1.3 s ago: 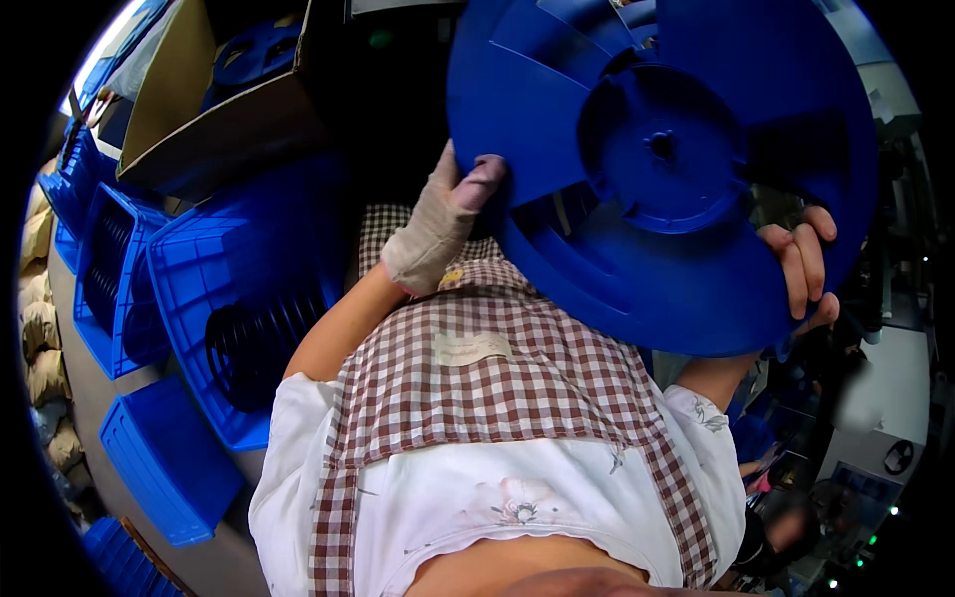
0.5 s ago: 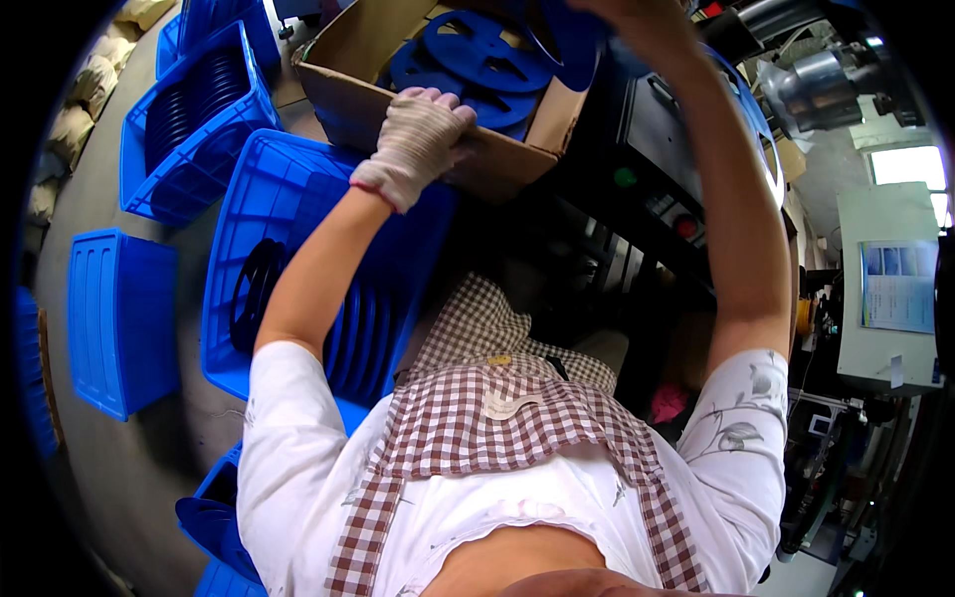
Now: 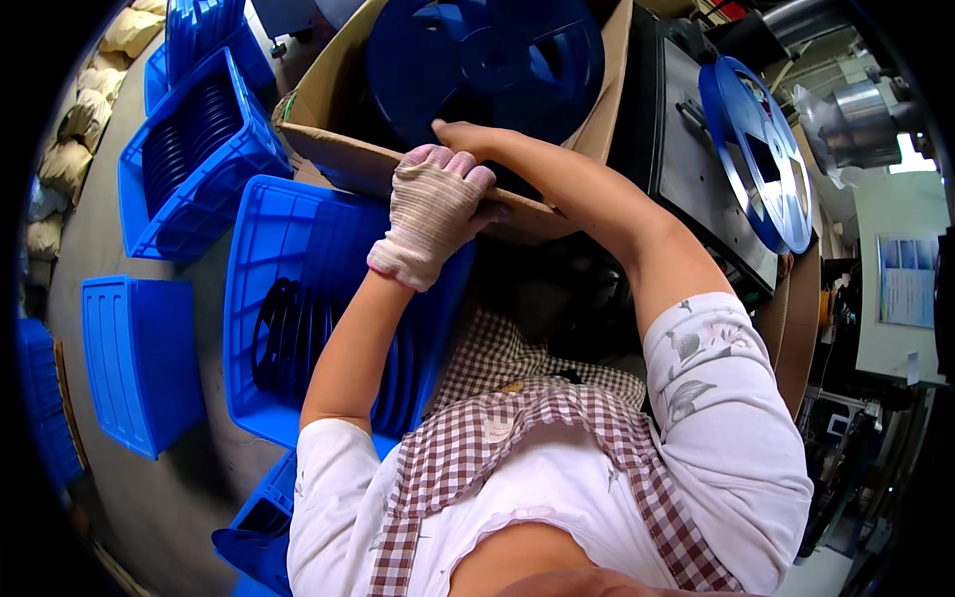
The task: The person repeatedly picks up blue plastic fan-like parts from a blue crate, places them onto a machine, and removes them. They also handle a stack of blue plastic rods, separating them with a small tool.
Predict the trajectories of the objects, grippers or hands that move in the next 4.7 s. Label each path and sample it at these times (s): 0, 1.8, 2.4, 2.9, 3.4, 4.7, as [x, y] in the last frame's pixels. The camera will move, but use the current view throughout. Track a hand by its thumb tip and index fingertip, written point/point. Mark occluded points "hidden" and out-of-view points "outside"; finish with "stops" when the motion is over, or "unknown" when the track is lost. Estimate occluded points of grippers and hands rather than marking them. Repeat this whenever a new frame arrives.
blue plastic reel: [758, 154] [499, 241] [442, 274] [356, 306] [269, 355] [463, 281]
left hand: [490, 208]/[476, 185] [272, 92]/[292, 53] [308, 182]/[340, 199] [202, 256]/[222, 244] [219, 311]/[229, 306] [417, 360]/[395, 347]
right hand: [428, 158]/[433, 146] [672, 152]/[641, 138] [552, 234]/[533, 234] [554, 243]/[540, 236] [584, 309]/[574, 302] [521, 255]/[492, 250]

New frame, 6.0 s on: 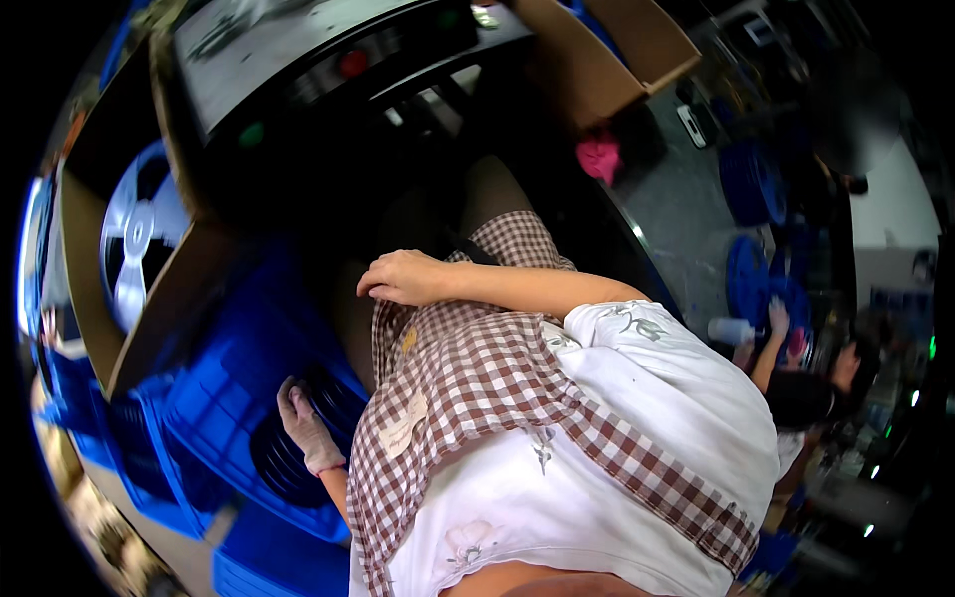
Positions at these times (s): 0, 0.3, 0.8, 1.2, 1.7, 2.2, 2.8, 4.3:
stack of blue plastic reel discs: [752, 182] [752, 182] [752, 182] [752, 182] outside outside [411, 18] [427, 201]
left hand: [299, 389]/[295, 379] [329, 376]/[326, 359] [355, 344]/[355, 328] [373, 318]/[376, 309] [385, 345]/[386, 338] [390, 354]/[391, 347] [407, 225]/[349, 163] [364, 319]/[355, 268]
right hand: [373, 296]/[364, 293] [383, 316]/[375, 314] [389, 216]/[377, 210] outside outside outside outside outside

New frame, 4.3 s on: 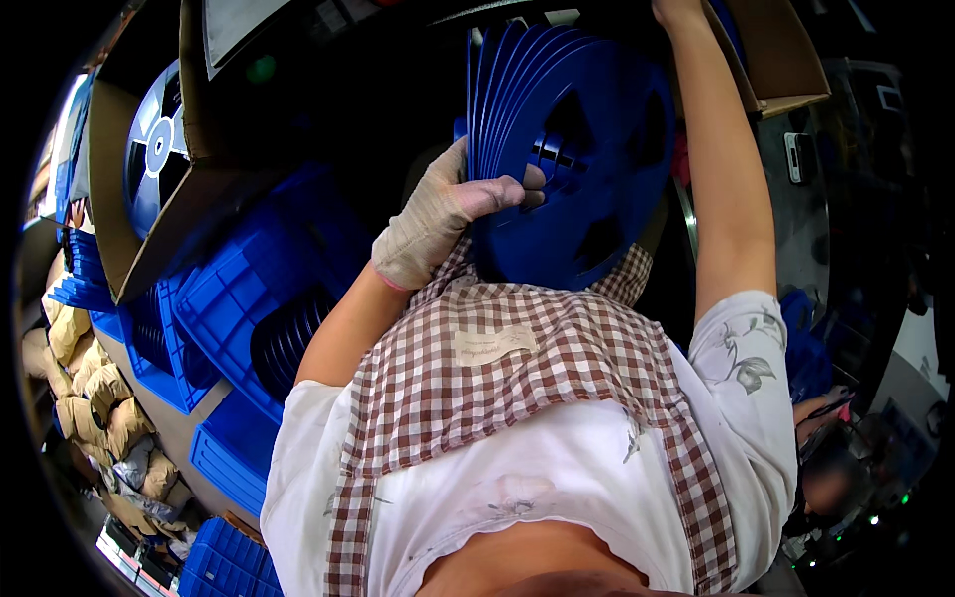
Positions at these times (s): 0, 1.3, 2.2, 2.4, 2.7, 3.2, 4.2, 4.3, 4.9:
stack of blue plastic reel discs: [560, 152] [484, 133] [483, 122] [481, 116] [486, 108] [476, 112] [467, 119] stops
small knife with taped handle: hidden [581, 108] [563, 92] [560, 81] [545, 88] [525, 73] [531, 82] stops
left hand: [529, 188]/[519, 149] [531, 199]/[506, 153] [523, 189]/[489, 145] [521, 184]/[487, 140] [516, 175]/[499, 142] [522, 171]/[483, 134] stops
right hand: outside [586, 107]/[591, 101] [573, 95]/[579, 90] [584, 77]/[589, 82] [568, 90]/[581, 91] [554, 71]/[559, 75] [554, 81]/[577, 90] [554, 82]/[577, 91] [550, 85]/[564, 92]

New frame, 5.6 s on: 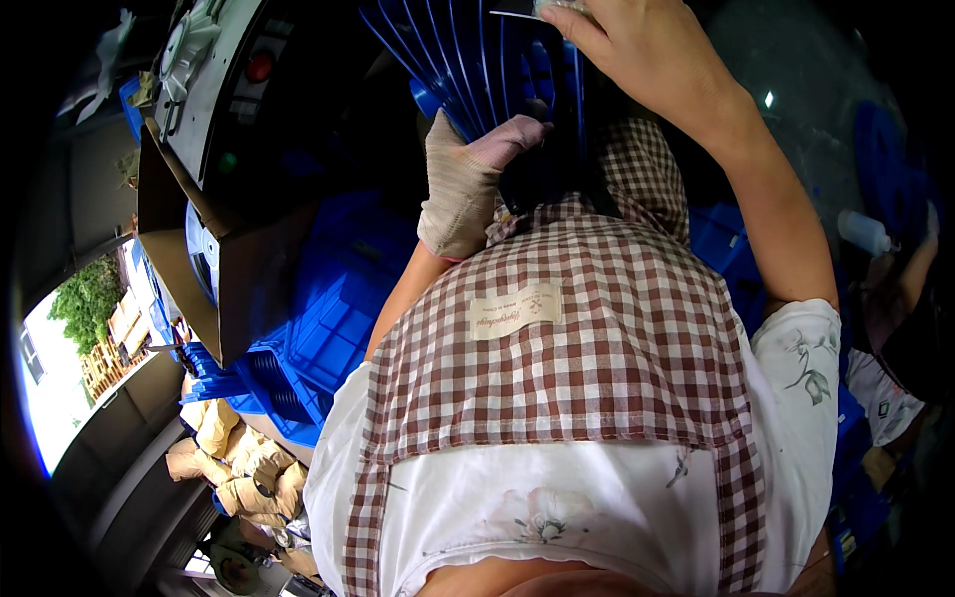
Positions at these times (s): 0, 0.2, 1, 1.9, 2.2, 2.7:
stack of blue plastic reel discs: [485, 75] [485, 77] [480, 105] [522, 81] [509, 90] [507, 86]
small knife with taped handle: [534, 9] [522, 2] [461, 27] [459, 16] stops
left hand: [537, 130]/[494, 91] [523, 124]/[501, 91] [454, 152]/[462, 113] [482, 119]/[506, 95] [456, 125]/[494, 98] [469, 128]/[487, 83]
right hand: outside outside [488, 2]/outside outside outside [477, 14]/[508, 8]

